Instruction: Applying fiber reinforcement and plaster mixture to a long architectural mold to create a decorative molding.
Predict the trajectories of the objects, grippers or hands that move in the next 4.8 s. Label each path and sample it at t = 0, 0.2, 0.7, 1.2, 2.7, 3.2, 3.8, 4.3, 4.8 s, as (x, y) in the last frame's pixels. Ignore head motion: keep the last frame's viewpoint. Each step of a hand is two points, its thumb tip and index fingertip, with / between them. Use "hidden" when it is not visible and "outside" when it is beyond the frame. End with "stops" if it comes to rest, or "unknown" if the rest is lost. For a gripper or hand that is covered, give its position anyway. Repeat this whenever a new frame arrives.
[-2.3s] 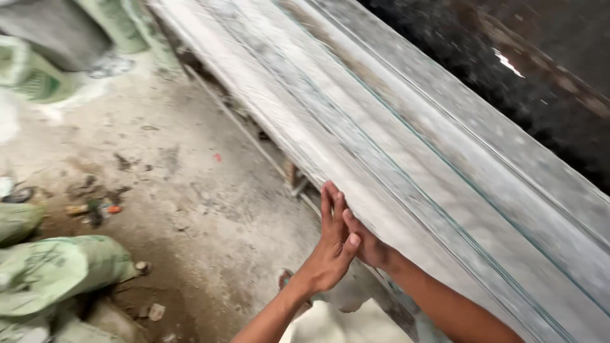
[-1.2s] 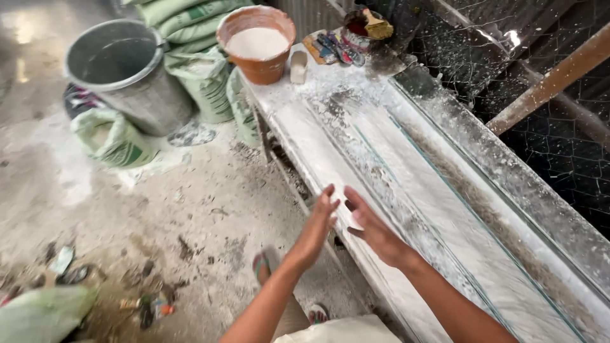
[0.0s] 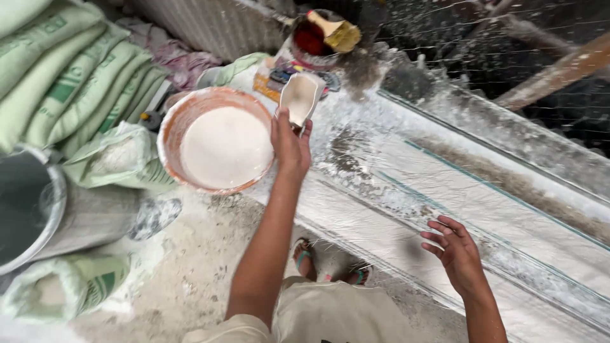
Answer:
white plastic scoop: (300, 97) (239, 107) (231, 151) (234, 149) (420, 133) (405, 139) (472, 173) outside outside
left hand: (279, 113)/(278, 107) (220, 110)/(216, 98) (238, 156)/(233, 131) (224, 140)/(217, 136) (376, 127)/(378, 122) (372, 136)/(368, 129) (433, 161)/(433, 148) (599, 239)/(593, 225) outside
right hand: (446, 229)/(438, 217) (430, 220)/(422, 210) (420, 216)/(414, 207) (429, 221)/(423, 214) (506, 270)/(508, 258) (528, 294)/(531, 283) outside/(583, 339) outside outside

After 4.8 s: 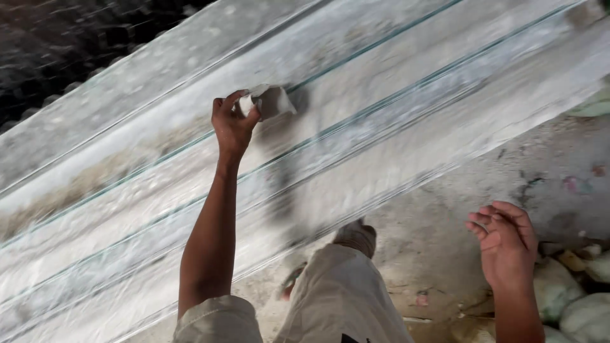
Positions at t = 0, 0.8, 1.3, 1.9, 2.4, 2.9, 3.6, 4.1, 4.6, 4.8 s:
white plastic scoop: (269, 101) outside outside (450, 35) (250, 146) (57, 246) outside outside outside outside
left hand: (258, 103)/(247, 89) outside outside (454, 41)/(440, 28) (263, 148)/(242, 142) (86, 245)/(52, 248) outside outside outside outside
right hand: (499, 217)/(499, 208) outside outside outside (430, 127)/(424, 121) (245, 181)/(238, 178) (82, 276)/(76, 272) (36, 332)/(29, 328) (44, 329)/(39, 324) (31, 342)/(25, 337)

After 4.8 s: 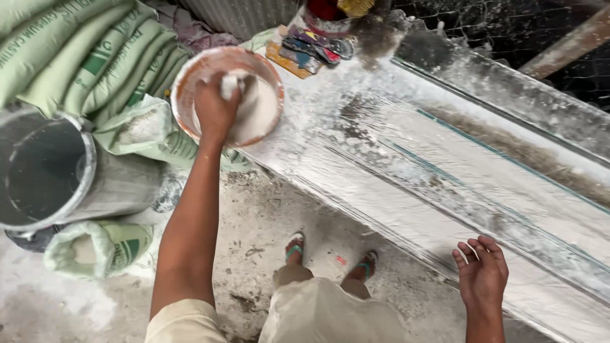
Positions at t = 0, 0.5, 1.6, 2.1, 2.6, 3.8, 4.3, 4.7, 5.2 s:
white plastic scoop: (238, 88) (250, 113) (323, 141) (310, 150) (326, 161) outside outside outside outside
left hand: (238, 85)/(222, 66) (249, 119)/(242, 108) (302, 131)/(311, 126) (299, 144)/(298, 134) (316, 157)/(318, 142) outside outside outside outside
right hand: (478, 246)/(481, 239) (447, 263)/(451, 255) (463, 328)/(471, 322) outside/(471, 342) outside outside outside outside outside

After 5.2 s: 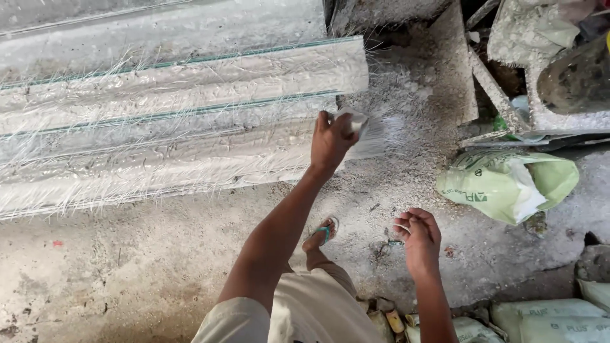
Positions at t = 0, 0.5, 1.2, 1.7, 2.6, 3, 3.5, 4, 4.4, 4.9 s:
white plastic scoop: (351, 123) (248, 148) outside outside outside outside outside outside outside outside
left hand: (356, 134)/(348, 115) (257, 157)/(243, 143) outside outside outside outside outside outside outside outside
right hand: (413, 219)/(411, 212) (367, 202)/(364, 196) (131, 190)/(130, 186) outside outside outside outside outside outside outside

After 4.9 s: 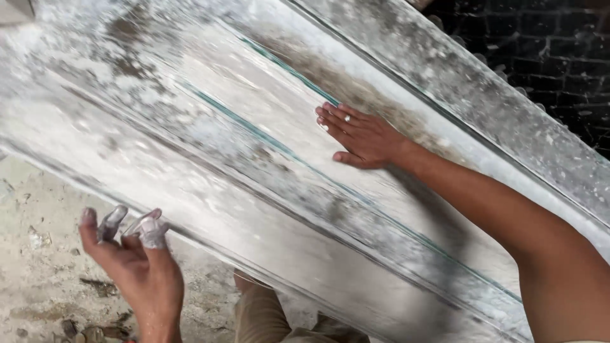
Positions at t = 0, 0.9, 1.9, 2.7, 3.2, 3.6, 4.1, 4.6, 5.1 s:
left hand: (149, 224)/(83, 214) outside outside outside outside outside outside outside outside/(346, 331)
right hand: (333, 158)/(320, 116) (519, 314)/(513, 286) outside outside outside outside (574, 328)/(587, 305) (481, 266)/(491, 235) (358, 187)/(364, 149)

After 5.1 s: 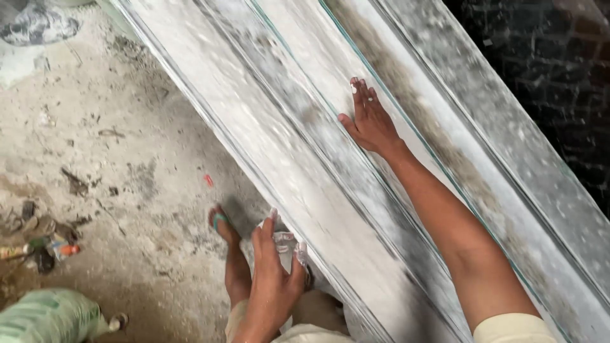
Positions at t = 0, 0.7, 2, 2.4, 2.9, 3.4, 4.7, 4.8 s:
left hand: (300, 250)/(272, 214) (142, 73)/(120, 40) (96, 57)/(75, 27) (100, 66)/(73, 35) (167, 150)/(129, 112) outside/(319, 333) outside outside
right hand: (339, 117)/(356, 82) outside outside outside (248, 134)/(256, 100) (378, 293)/(379, 257) outside outside

